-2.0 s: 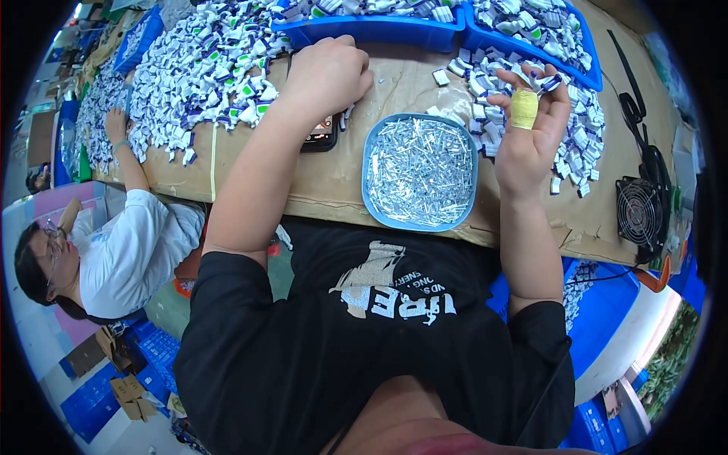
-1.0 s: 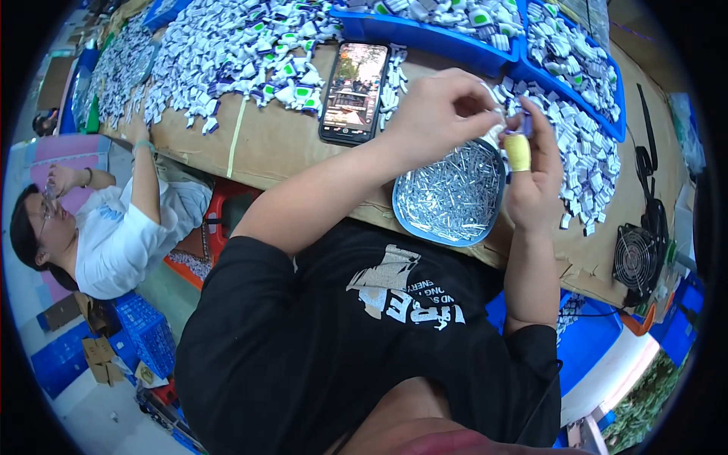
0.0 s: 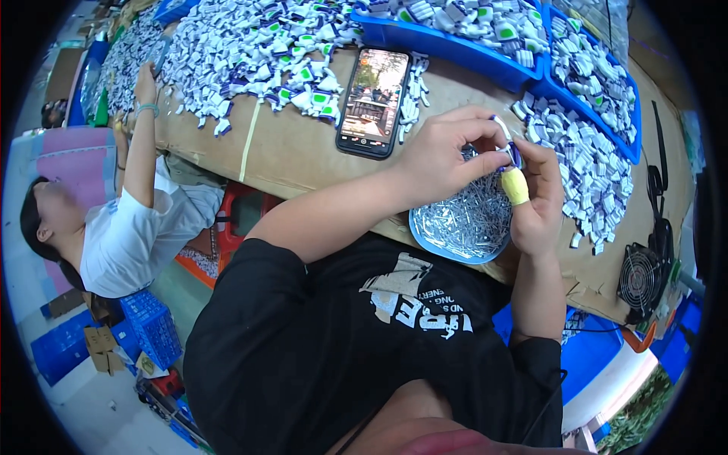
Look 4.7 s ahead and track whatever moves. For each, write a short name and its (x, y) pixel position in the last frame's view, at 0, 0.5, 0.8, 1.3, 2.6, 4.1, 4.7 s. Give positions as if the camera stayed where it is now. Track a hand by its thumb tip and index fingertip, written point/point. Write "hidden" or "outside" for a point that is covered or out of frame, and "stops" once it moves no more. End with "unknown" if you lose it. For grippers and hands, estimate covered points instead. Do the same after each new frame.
white and purple plastic piece with green patch: (514, 155) (515, 155) (507, 145) (507, 158) (503, 197) (517, 172) (511, 178)
ridged white and purple plastic piece: (502, 126) (488, 124) (486, 134) hidden (489, 194) (494, 163) (488, 175)
left hand: (499, 163)/(499, 145) (489, 135)/(488, 107) (487, 142)/(493, 124) (478, 154)/(497, 150) (497, 172)/(484, 199) (492, 169)/(493, 160) (486, 176)/(496, 169)
right hand: (514, 186)/(517, 140) (504, 174)/(512, 141) (505, 168)/(512, 148) (504, 174)/(506, 145) (480, 230)/(501, 179) (504, 183)/(513, 159) (503, 188)/(509, 163)

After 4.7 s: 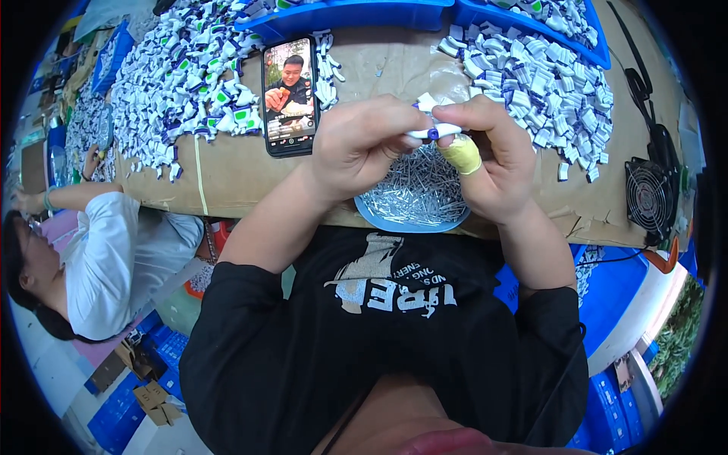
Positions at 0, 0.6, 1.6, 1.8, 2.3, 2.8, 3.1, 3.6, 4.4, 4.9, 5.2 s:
ridged white and purple plastic piece: (419, 134) (431, 122) hidden hidden hidden hidden hidden hidden hidden hidden hidden
white and purple plastic piece with green patch: hidden hidden hidden hidden (359, 47) (413, 77) (421, 79) (430, 92) (430, 91) (540, 49) (553, 45)
thin metal pin: hidden hidden hidden hidden hidden hidden hidden (434, 114) (427, 115) (458, 118) (480, 121)
left hand: (418, 137)/(425, 125) (422, 116)/(436, 115) (245, 103)/(236, 84) (249, 100)/(243, 91) (351, 70)/(344, 54) (417, 97)/(401, 89) (420, 101)/(408, 86) (422, 119)/(417, 98) (404, 112)/(407, 100) (345, 78)/(341, 70) (342, 74)/(339, 66)
right hand: (442, 144)/(439, 113) (433, 128)/(427, 95) (502, 31)/outside (433, 180)/(400, 165) (436, 180)/(406, 174) (438, 177)/(400, 162) (427, 179)/(399, 169) (443, 129)/(444, 111) (435, 135)/(426, 71) (522, 78)/(548, 37) (528, 73)/(552, 34)

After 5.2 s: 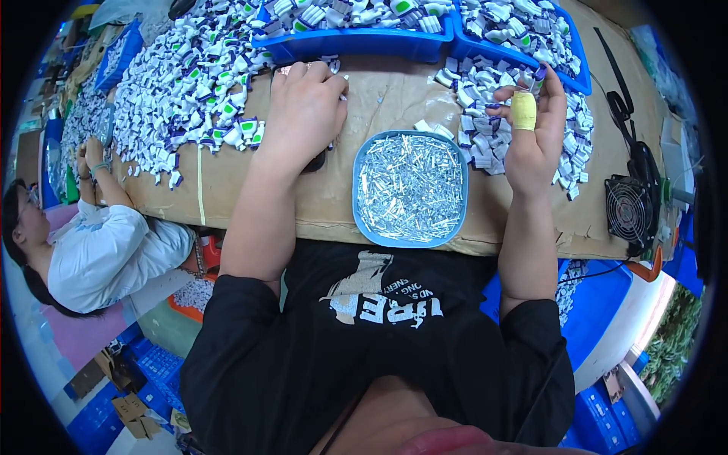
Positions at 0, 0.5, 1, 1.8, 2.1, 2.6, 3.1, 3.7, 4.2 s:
white and purple plastic piece with green patch: (537, 75) (518, 128) (445, 111) (434, 127) (434, 124) (448, 121) (436, 127) (434, 138) (428, 133)
thin metal pin: (470, 145) (505, 151) (446, 138) (430, 141) hidden hidden hidden hidden hidden
narrow white and purple plastic piece: hidden (406, 110) (425, 124) (420, 124) (419, 122) (429, 118) hidden hidden hidden
ridged white and purple plastic piece: hidden hidden (378, 122) (382, 130) (382, 132) (385, 114) (411, 124) stops
left hand: (344, 97)/(343, 90) (412, 110)/(408, 100) (411, 119)/(411, 104) (415, 134)/(419, 119) (417, 135)/(419, 116) (387, 126)/(392, 90) (410, 131)/(413, 113) (403, 139)/(416, 118) (396, 121)/(414, 117)
right hand: (514, 101)/(537, 65) (486, 162)/(533, 102) (442, 156)/(449, 90) (432, 152)/(426, 108) (431, 148)/(429, 106) (444, 142)/(442, 107) (431, 158)/(433, 125) (432, 164)/(427, 132) (434, 150)/(421, 111)

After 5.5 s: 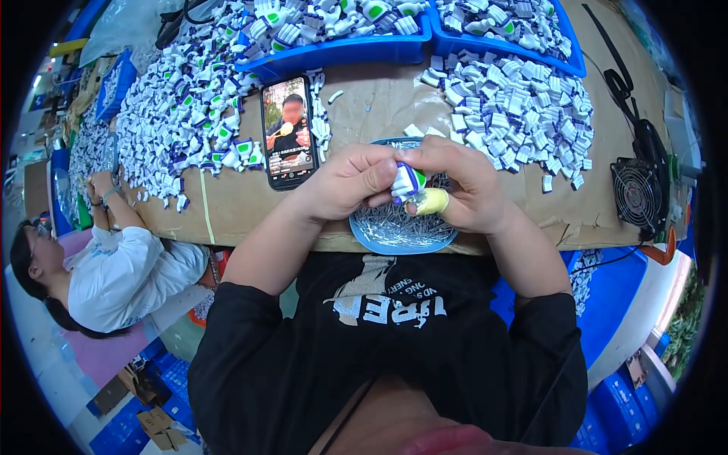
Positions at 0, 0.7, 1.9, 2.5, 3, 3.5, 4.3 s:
white and purple plastic piece with green patch: (415, 180) (429, 171) (428, 155) hidden hidden hidden hidden
ridged white and purple plastic piece: (403, 182) (414, 170) (415, 153) hidden hidden hidden hidden
white and purple plastic piece with green patch: hidden hidden hidden (227, 128) (404, 114) (426, 114) (416, 106)
thin metal pin: hidden hidden hidden hidden hidden (401, 208) (422, 127)
left hand: (391, 162)/(415, 183) (364, 106)/(352, 106) (409, 159)/(400, 159) (240, 126)/(218, 124) (392, 76)/(394, 97) (417, 129)/(417, 111) (410, 129)/(410, 113)
right hand: (407, 212)/(399, 160) (400, 202)/(410, 153) (409, 187)/(415, 144) (411, 202)/(393, 177) (419, 210)/(388, 204) (405, 208)/(396, 200) (441, 139)/(430, 123)

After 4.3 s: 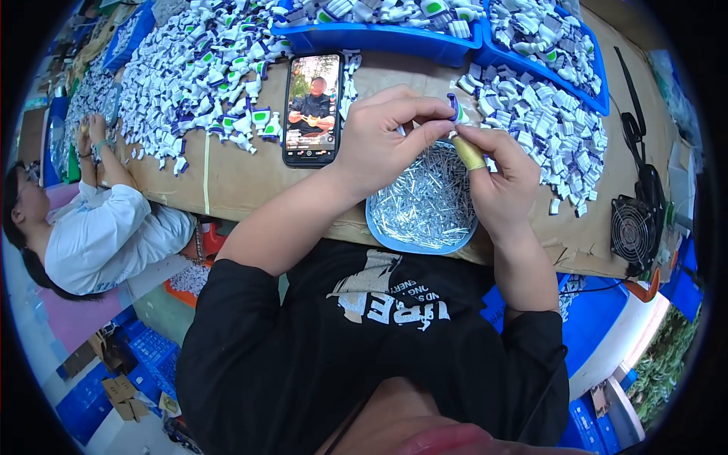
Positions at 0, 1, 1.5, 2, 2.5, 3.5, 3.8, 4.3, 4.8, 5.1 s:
white and purple plastic piece with green patch: (455, 108) (474, 125) (472, 133) (444, 139) (457, 137) (484, 134) (481, 131) (466, 128) (466, 136) (469, 145)
thin metal pin: (454, 130) (468, 149) (461, 146) (435, 144) hidden hidden hidden hidden hidden hidden
ridged white and purple plastic piece: hidden hidden hidden hidden hidden (437, 121) (446, 110) (446, 120) (452, 131) (457, 141)
left hand: (444, 129)/(449, 113) (442, 126)/(452, 112) (413, 118)/(437, 91) (418, 137)/(458, 121) (440, 164)/(481, 146) (436, 128)/(449, 95) (434, 111)/(432, 78) (432, 116)/(438, 91) (435, 128)/(445, 116) (448, 133)/(452, 128)
right hand: (469, 145)/(463, 128) (453, 162)/(471, 105) (458, 152)/(473, 110) (449, 160)/(450, 133) (461, 168)/(456, 147) (473, 149)/(484, 116) (471, 150)/(482, 124) (464, 148)/(471, 109) (457, 156)/(456, 115) (448, 170)/(461, 125)

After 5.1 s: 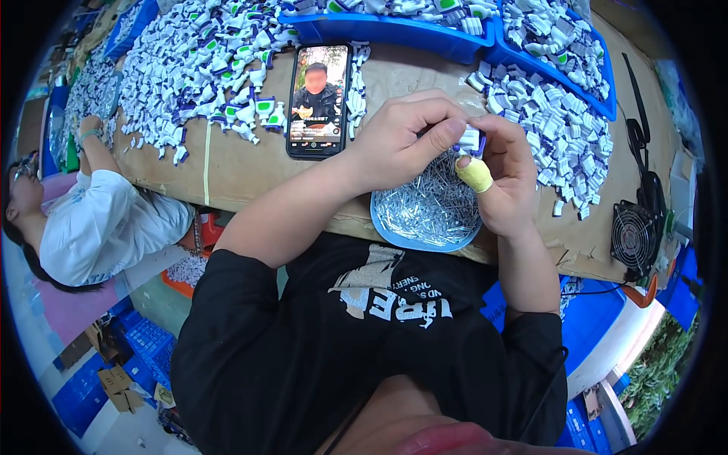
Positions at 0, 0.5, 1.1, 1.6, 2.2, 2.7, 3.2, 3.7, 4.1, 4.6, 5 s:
white and purple plastic piece with green patch: (480, 143) (475, 167) (484, 160) (544, 101) hidden hidden hidden hidden hidden hidden hidden
ridged white and purple plastic piece: (468, 139) (459, 167) (472, 161) (535, 101) hidden hidden hidden hidden hidden hidden hidden
white and purple plastic piece with green patch: hidden hidden hidden hidden (285, 43) (451, 113) (454, 122) (453, 115) (458, 120) (457, 119) (462, 134)
thin metal pin: hidden hidden hidden hidden hidden hidden (439, 157) (452, 143) (464, 139) (457, 141) (457, 163)
left hand: (459, 130)/(463, 126) (459, 143)/(455, 173) (470, 151)/(468, 168) (328, 57)/(320, 51) (286, 46)/(277, 43) (444, 134)/(445, 116) (447, 143)/(450, 128) (443, 135)/(449, 120) (450, 147)/(454, 127) (444, 144)/(449, 128) (440, 159)/(452, 150)
right hand: (458, 167)/(472, 123) (450, 211)/(469, 152) (452, 191)/(470, 145) (540, 140)/(544, 94) (430, 204)/(405, 189) (436, 191)/(423, 183) (456, 167)/(460, 151) (467, 158)/(460, 135) (473, 155)/(477, 137) (458, 160)/(461, 146) (456, 188)/(458, 114)

